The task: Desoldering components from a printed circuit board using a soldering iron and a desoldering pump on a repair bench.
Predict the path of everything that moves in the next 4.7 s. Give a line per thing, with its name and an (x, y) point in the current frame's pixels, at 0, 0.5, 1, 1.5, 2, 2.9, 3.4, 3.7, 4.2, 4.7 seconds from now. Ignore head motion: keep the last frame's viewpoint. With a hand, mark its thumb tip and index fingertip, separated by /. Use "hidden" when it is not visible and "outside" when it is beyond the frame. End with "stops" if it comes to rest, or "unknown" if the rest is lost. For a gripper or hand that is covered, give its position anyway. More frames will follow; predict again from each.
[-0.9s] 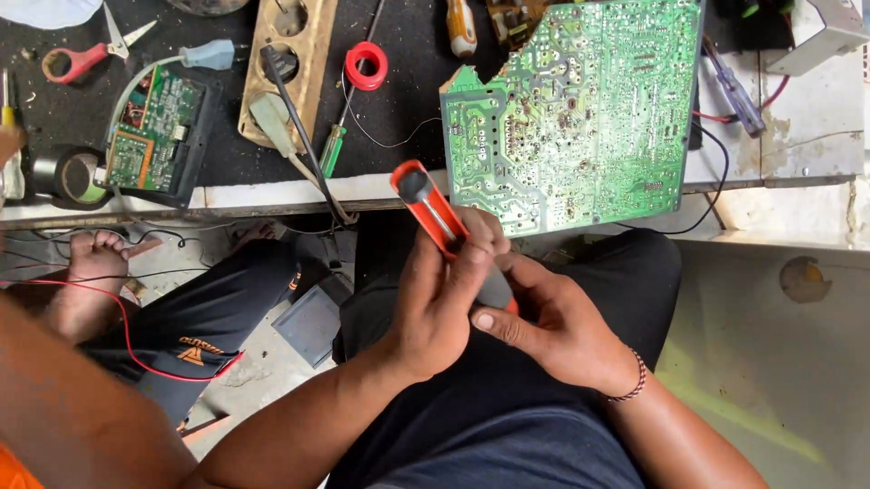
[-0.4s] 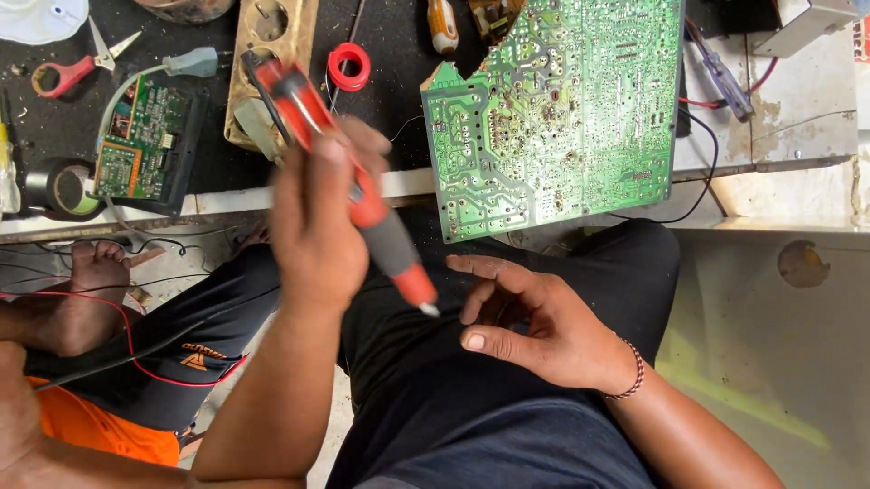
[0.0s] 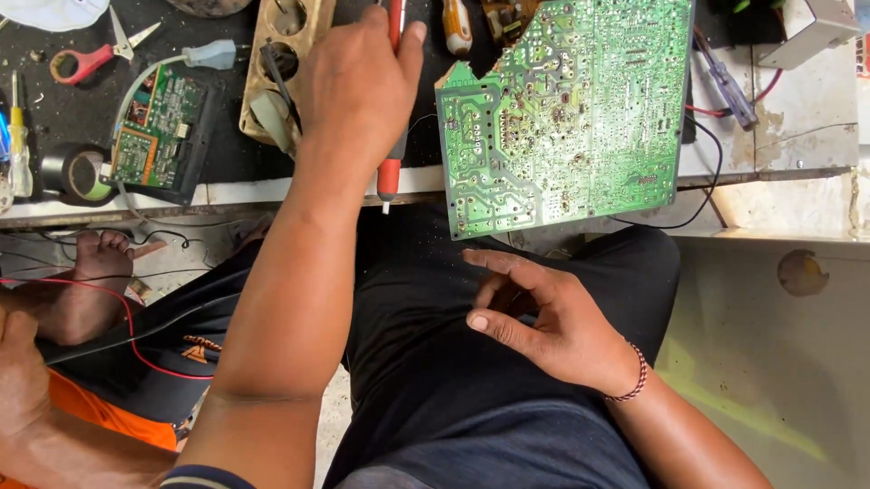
red and black desoldering pump: (394, 102) (416, 91) (388, 87) stops
clear purple tester screwdriver: (726, 82) (726, 82) (726, 82) (755, 51) (801, 159) (674, 122) (553, 138) (552, 143) (556, 139) (564, 127)
left hand: (416, 26)/(387, 45) (457, 48)/(405, 28) (457, 120)/(430, 64) (453, 108)/(441, 68) (421, 95)/(409, 68) (460, 105)/(450, 64) (461, 104)/(461, 83) stops
right hand: (474, 320)/(462, 258) (483, 314)/(473, 261) (743, 93)/(761, 73) (757, 91)/(773, 74) (860, 184)/(803, 150) (640, 124)/(640, 135) (534, 145)/(535, 131) (532, 151)/(532, 136) (533, 146)/(533, 132) (540, 138)/(545, 125)

